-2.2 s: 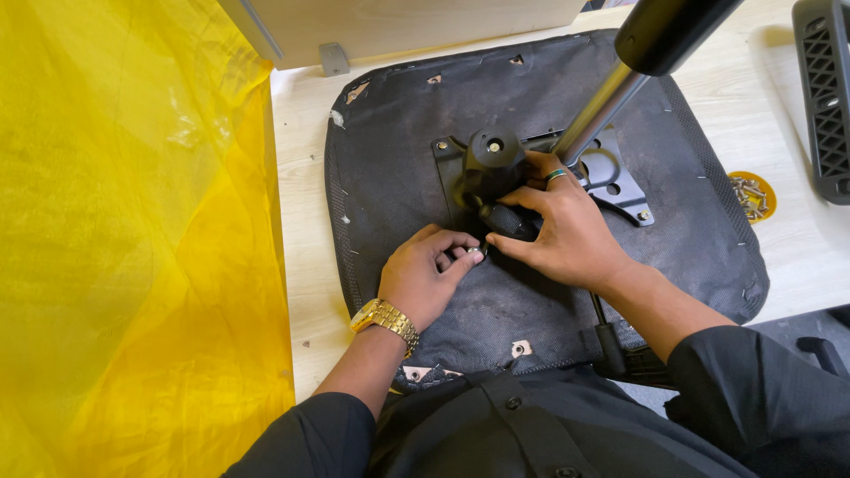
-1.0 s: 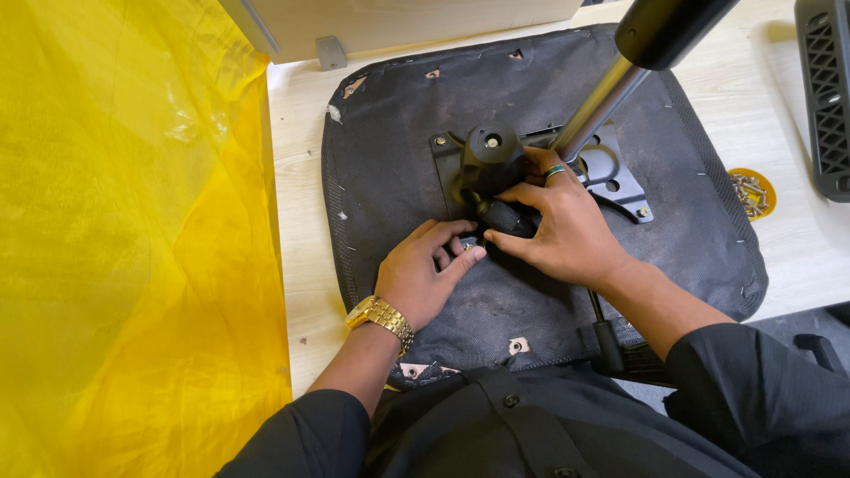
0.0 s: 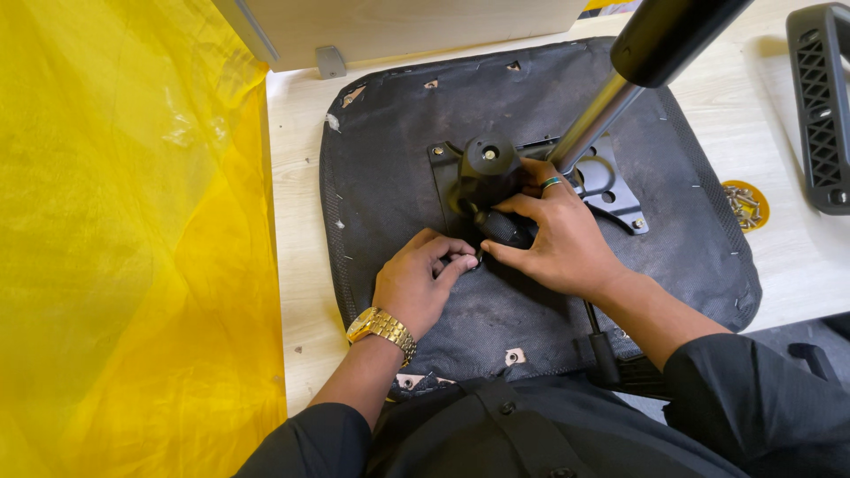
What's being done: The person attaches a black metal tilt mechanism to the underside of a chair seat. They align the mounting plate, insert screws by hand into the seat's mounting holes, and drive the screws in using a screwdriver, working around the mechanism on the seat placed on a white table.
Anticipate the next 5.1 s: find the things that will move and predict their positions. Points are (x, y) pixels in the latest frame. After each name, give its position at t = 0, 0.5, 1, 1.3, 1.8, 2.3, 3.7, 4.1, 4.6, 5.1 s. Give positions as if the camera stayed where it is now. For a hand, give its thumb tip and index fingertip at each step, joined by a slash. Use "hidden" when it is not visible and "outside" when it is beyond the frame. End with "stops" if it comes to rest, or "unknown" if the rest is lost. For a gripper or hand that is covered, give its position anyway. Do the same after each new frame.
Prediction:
left hand: (473, 262)/(467, 253) (473, 263)/(470, 250) (470, 264)/(472, 251) (470, 263)/(472, 251) (472, 261)/(466, 252) (464, 264)/(466, 250) (451, 249)/(457, 235) stops
right hand: (490, 250)/(500, 211) (488, 251)/(498, 211) (487, 256)/(484, 210) (492, 258)/(483, 211) (485, 281)/(490, 255) (478, 274)/(474, 251) (474, 271)/(469, 243) stops

